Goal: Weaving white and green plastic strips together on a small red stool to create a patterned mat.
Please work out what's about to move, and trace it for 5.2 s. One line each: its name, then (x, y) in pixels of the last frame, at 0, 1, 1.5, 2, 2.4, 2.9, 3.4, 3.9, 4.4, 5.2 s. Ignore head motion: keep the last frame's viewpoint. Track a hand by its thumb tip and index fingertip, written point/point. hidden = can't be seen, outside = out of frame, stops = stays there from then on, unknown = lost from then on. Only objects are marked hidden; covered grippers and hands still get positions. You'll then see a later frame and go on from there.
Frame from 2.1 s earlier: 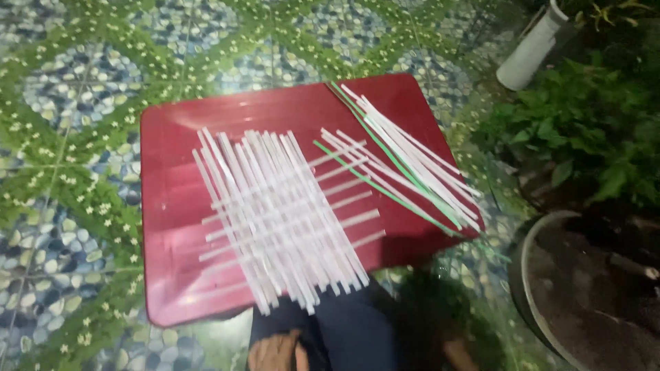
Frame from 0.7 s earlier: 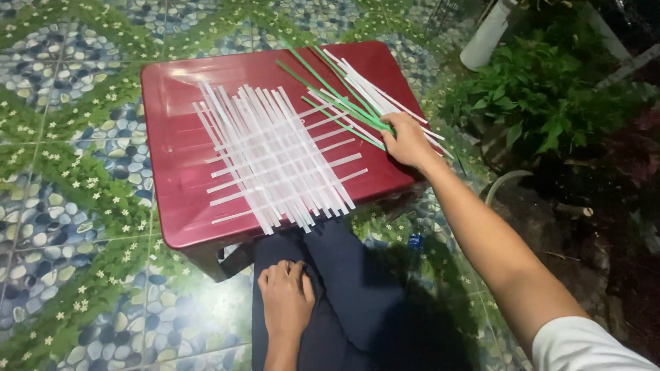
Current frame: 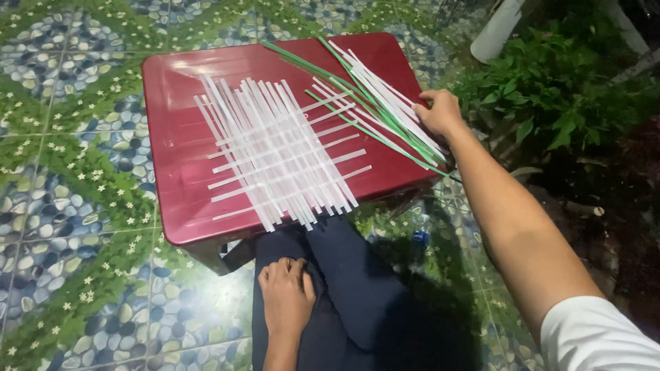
white plastic strip: (397, 94) (438, 81) (447, 135) (395, 102) (372, 109) (374, 95) (373, 81) (370, 85) (368, 81) (362, 77)
left hand: (304, 273)/(304, 262) (289, 280)/(290, 260) (276, 134)/(246, 98) (296, 134)/(269, 108) (290, 139)/(263, 115) (289, 140)/(275, 114) stops
right hand: (413, 105)/(421, 98) (486, 102)/(485, 102) (506, 97)/(498, 98) (366, 89)/(350, 78) (313, 99)/(308, 97) (315, 93)/(311, 99) (309, 93)/(307, 96) (304, 88)/(304, 90) (303, 81)/(298, 83) (296, 80)/(292, 82)

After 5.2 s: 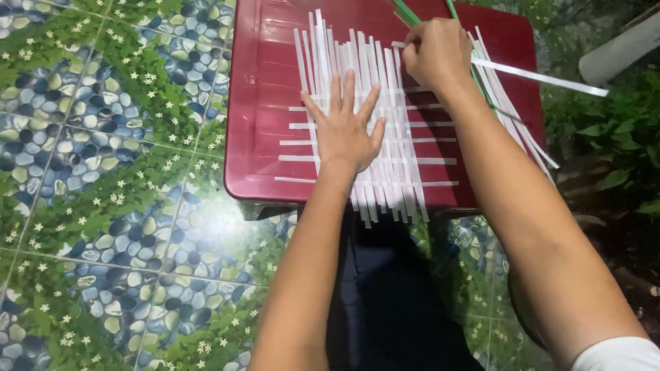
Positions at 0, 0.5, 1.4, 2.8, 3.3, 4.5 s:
white plastic strip: (499, 67) (501, 72) (479, 94) (482, 84) (483, 79) (449, 76)
left hand: (386, 120)/(378, 83) (386, 119)/(379, 82) (386, 122)/(394, 88) (402, 105)/(393, 76) (397, 106)/(385, 84) (395, 106)/(382, 86)
right hand: (415, 45)/(408, 45) (414, 56)/(413, 55) (414, 74)/(407, 75) (411, 71)/(405, 71) (413, 60)/(409, 73) (398, 62)/(394, 63)

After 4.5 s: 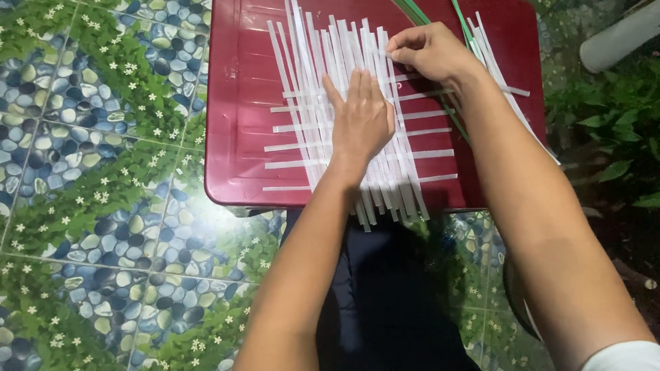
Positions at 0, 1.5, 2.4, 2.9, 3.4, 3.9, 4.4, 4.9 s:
white plastic strip: (445, 70) (452, 63) (448, 59) (447, 63) (437, 72) (430, 70) (424, 70) (421, 67)
right hand: (391, 55)/(386, 55) (391, 59)/(384, 63) (383, 58)/(379, 60) (385, 59)/(384, 58) (387, 60)/(383, 51) (353, 50)/(343, 16) (348, 51)/(349, 28) (354, 41)/(350, 42)

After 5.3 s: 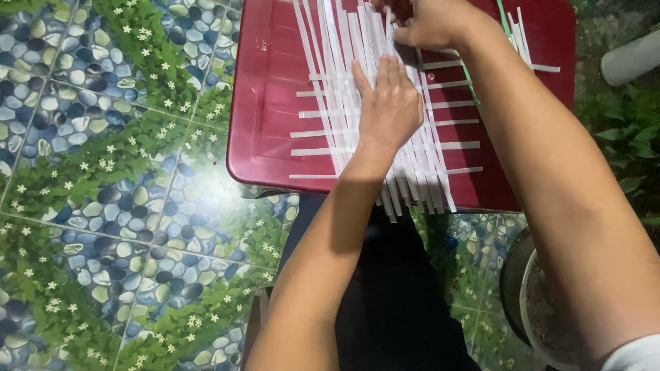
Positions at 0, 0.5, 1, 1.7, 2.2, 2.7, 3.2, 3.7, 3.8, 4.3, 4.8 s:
white plastic strip: (462, 55) (461, 56) (457, 59) (460, 67) (464, 70) (472, 74) (472, 69) (473, 68) (474, 68) (478, 58) (479, 47)
left hand: (412, 94)/(403, 70) (410, 93)/(401, 71) (411, 95)/(401, 68) (405, 96)/(400, 69) (407, 95)/(399, 66) (414, 97)/(405, 84) (415, 96)/(405, 69) stops
right hand: (400, 34)/(379, 11) (395, 34)/(394, 21) (397, 23)/(394, 24) (424, 16)/(433, 24) (471, 41)/(471, 29) (480, 70)/(478, 61) (466, 70)/(474, 62) (467, 67)/(471, 64) (467, 66)/(471, 62) (471, 56)/(464, 49) (474, 44)/(467, 41)

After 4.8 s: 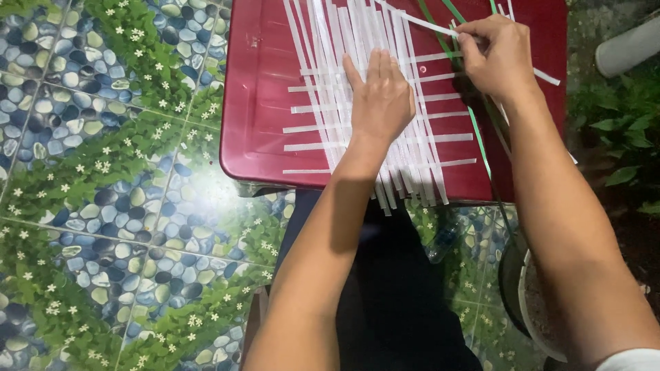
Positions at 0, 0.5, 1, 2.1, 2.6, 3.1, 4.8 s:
white plastic strip: (468, 38) (457, 51) (467, 61) (471, 64) (463, 60) (460, 59) (466, 60)
left hand: (405, 87)/(393, 62) (404, 88)/(395, 71) (403, 87)/(395, 65) (394, 88)/(395, 87) (397, 84)/(395, 89) (398, 84)/(395, 87) (383, 98)/(363, 57)
right hand: (463, 35)/(456, 33) (453, 48)/(446, 45) (459, 58)/(442, 54) (461, 64)/(448, 58) (457, 62)/(446, 51) (459, 61)/(443, 50) (379, 33)/outside

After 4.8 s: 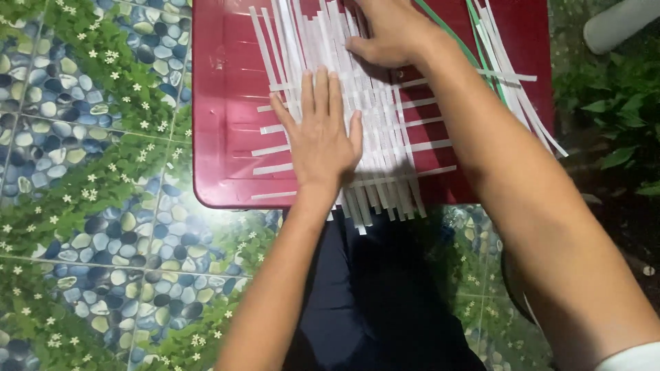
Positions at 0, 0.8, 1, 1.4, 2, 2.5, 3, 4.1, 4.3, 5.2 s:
white plastic strip: (441, 65) (423, 63) (424, 61) (426, 71) (427, 74) (427, 72) (427, 73) (419, 77) stops
left hand: (359, 111)/(335, 71) (364, 115)/(349, 71) stops
right hand: (349, 43)/(344, 1) (353, 42)/(358, 42) (346, 39)/(359, 31) (351, 30)/(354, 35) (348, 20)/(348, 19) (349, 20)/(353, 16) (350, 26)/(355, 21) (347, 25)/(362, 44) (356, 30)/(362, 36) (355, 43)/(354, 31)

